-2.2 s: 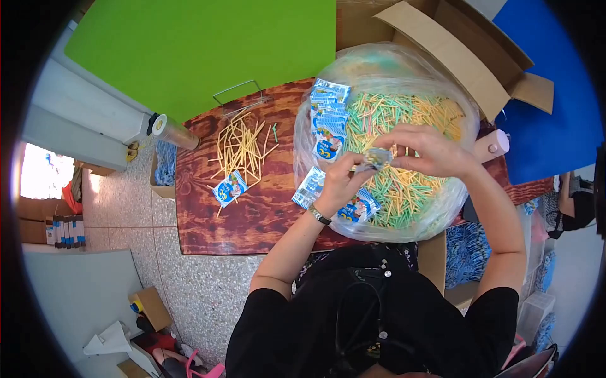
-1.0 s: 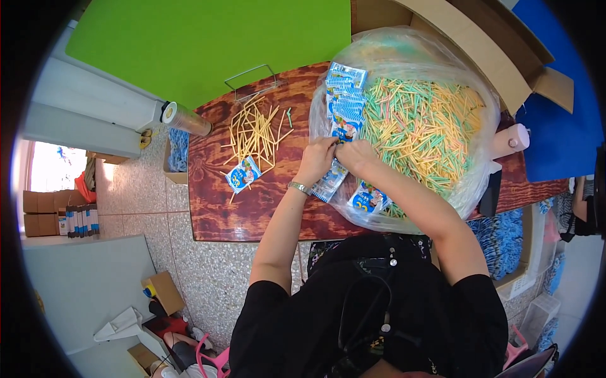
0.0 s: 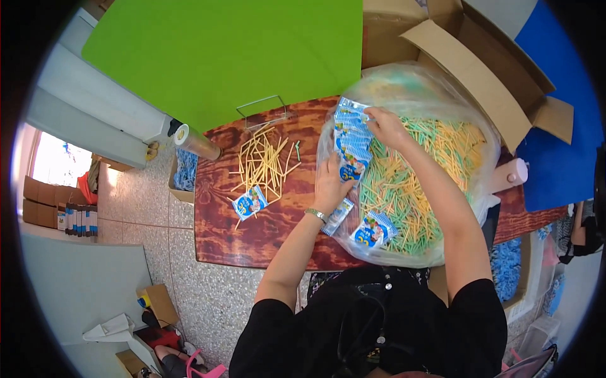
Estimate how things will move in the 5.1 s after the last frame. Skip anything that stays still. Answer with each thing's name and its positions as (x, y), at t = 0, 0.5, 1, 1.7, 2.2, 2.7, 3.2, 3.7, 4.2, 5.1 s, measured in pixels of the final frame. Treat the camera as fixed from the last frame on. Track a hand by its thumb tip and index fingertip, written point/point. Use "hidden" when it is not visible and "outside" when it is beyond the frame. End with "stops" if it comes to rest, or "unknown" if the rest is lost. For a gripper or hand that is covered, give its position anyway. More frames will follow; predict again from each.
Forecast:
stack of blue candy packets: (352, 144) (353, 147) (351, 144) (340, 140) (343, 140) (344, 144) (346, 154) (343, 152) (344, 151) (498, 244)
left hand: (352, 180)/(336, 154) (354, 179)/(335, 147) (357, 178)/(332, 135) (350, 173)/(329, 141) (348, 174)/(329, 136) (349, 174)/(322, 137) (355, 180)/(336, 137) (357, 181)/(334, 136) (352, 176)/(337, 138) (456, 217)/(472, 211)
right hand: (369, 122)/(367, 108) (352, 121)/(348, 111) (359, 121)/(363, 112) (355, 126)/(355, 114) (353, 123)/(350, 116) (345, 124)/(346, 119) (366, 123)/(353, 127) (361, 124)/(344, 129) (361, 121)/(342, 128) (489, 236)/(475, 212)

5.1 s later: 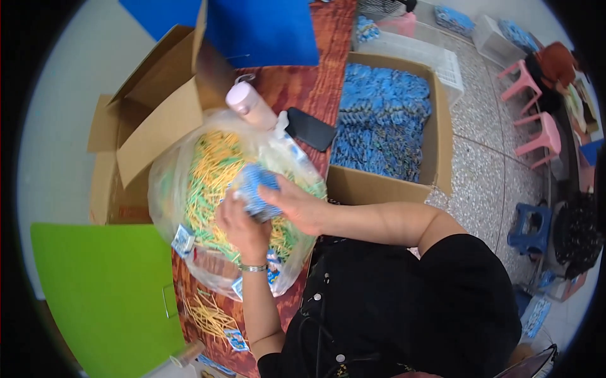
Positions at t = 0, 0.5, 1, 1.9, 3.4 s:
stack of blue candy packets: (258, 191) (370, 148) (338, 124) (333, 129) hidden
left hand: (256, 203)/(241, 197) (364, 170)/(366, 140) (329, 208)/(316, 179) (317, 214)/(300, 186) (277, 280)/(272, 278)
right hand: (260, 190)/(254, 181) (372, 148)/(375, 143) (335, 128)/(346, 120) (327, 139)/(339, 115) (271, 259)/(264, 252)

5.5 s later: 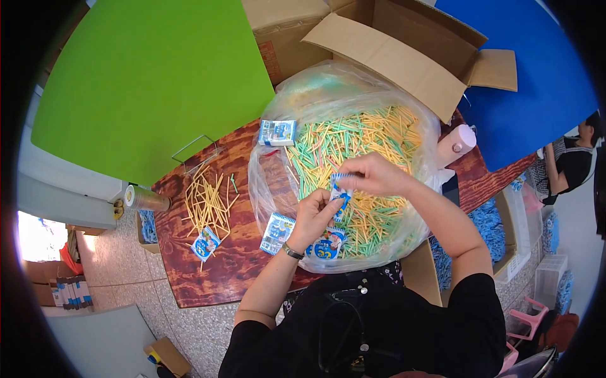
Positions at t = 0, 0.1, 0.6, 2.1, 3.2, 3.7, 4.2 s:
blue candy packet: (339, 194) (338, 191) (343, 219) (333, 214) (326, 196) (323, 193) (319, 200)
bunch of yellow candy sticks: hidden hidden hidden (371, 93) (353, 170) (330, 180) (325, 187)
left hand: (340, 199)/(335, 203) (337, 203)/(331, 207) (341, 228)/(336, 231) (334, 222)/(333, 222) (327, 200)/(321, 190) (322, 199)/(317, 188) (332, 202)/(319, 187)
right hand: (346, 179)/(342, 172) (363, 130)/(358, 129) (365, 82)/(362, 72) (377, 104)/(376, 100) (354, 184)/(350, 168) (341, 189)/(347, 176) (347, 190)/(336, 175)

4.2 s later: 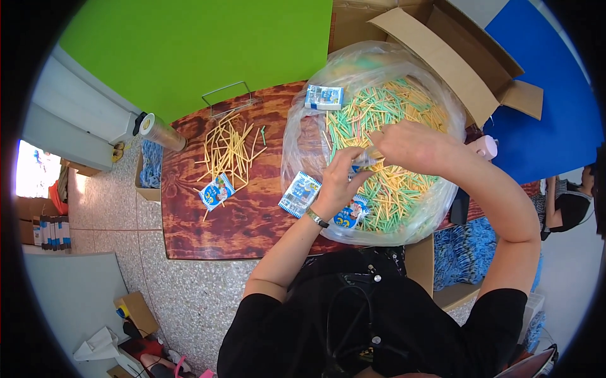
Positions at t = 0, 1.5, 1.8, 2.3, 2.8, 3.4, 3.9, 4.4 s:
blue candy packet: (361, 163) (337, 139) (309, 115) (315, 112) stops
blue candy packet: (350, 213) (350, 213) (350, 213) (349, 203) (370, 177) (359, 168) (357, 169) (358, 163)
bunch of yellow candy sticks: hidden hidden hidden hidden hidden hidden (413, 87) (417, 130)
left hand: (368, 171)/(361, 153) (327, 144)/(326, 142) (309, 116)/(306, 116) (340, 173)/(337, 165) (361, 187)/(355, 187) (357, 178)/(347, 180) (352, 180)/(347, 180) (356, 173)/(357, 165)
right hand: (391, 159)/(383, 144) (364, 151)/(361, 135) (356, 179)/(357, 172) (360, 198)/(362, 191) (370, 174)/(372, 168) (418, 112)/(420, 102) (423, 103)/(419, 97) (419, 137)/(418, 138)

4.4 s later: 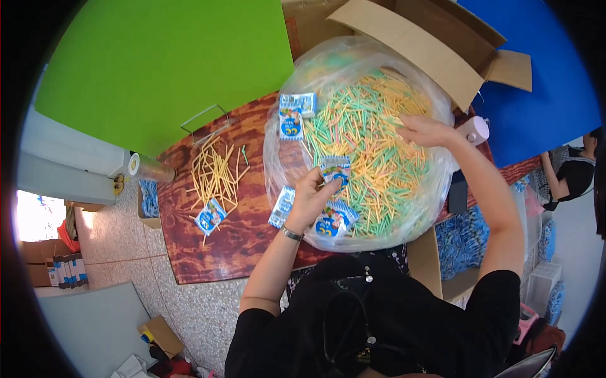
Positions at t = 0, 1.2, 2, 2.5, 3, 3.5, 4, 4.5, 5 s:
blue candy packet: (335, 173) (337, 172) (333, 174) (331, 153) (295, 139) (290, 127) stops
blue candy packet: (334, 220) (334, 220) (334, 220) (334, 220) (334, 220) (327, 217) (335, 220) (352, 205) (356, 187)
bunch of yellow candy sticks: (398, 124) (359, 163) hidden hidden hidden hidden hidden hidden hidden
left hand: (337, 182)/(337, 173) (333, 179)/(325, 174) (344, 178)/(336, 161) (319, 170)/(322, 163) (299, 147)/(297, 140) (291, 133)/(278, 123) (331, 210)/(324, 206) (341, 211)/(331, 207) (351, 194)/(350, 193)
right hand: (400, 131)/(400, 132) (371, 166)/(376, 160) (359, 170)/(351, 158) (340, 148)/(328, 129) (316, 142)/(309, 130) (340, 214)/(344, 201) (347, 203)/(346, 198) (357, 187)/(356, 181) (358, 182)/(359, 172)

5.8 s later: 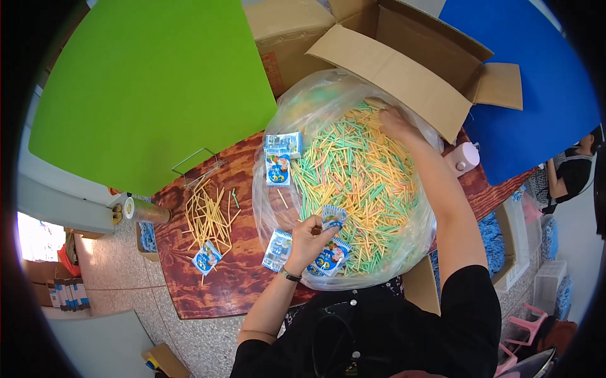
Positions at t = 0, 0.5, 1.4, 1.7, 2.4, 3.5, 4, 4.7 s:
blue candy packet: (330, 220) (330, 223) (337, 200) (346, 227) (281, 245) (298, 224) (309, 221) (307, 226)
bunch of yellow candy sticks: hidden (377, 107) (369, 189) (370, 168) (368, 140) (384, 127) (326, 204) (329, 203)
left hand: (334, 230)/(329, 228) (335, 230)/(326, 230) (350, 205)/(351, 194) (356, 227)/(361, 211) (286, 244)/(285, 233) (310, 224)/(299, 226) (314, 221)/(303, 218) (308, 225)/(307, 213)
right hand: (386, 126)/(385, 118) (386, 120)/(383, 115) (367, 194)/(368, 201) (365, 172)/(358, 175) (361, 148)/(356, 154) (388, 135)/(387, 132) (337, 212)/(341, 198) (353, 199)/(356, 197)

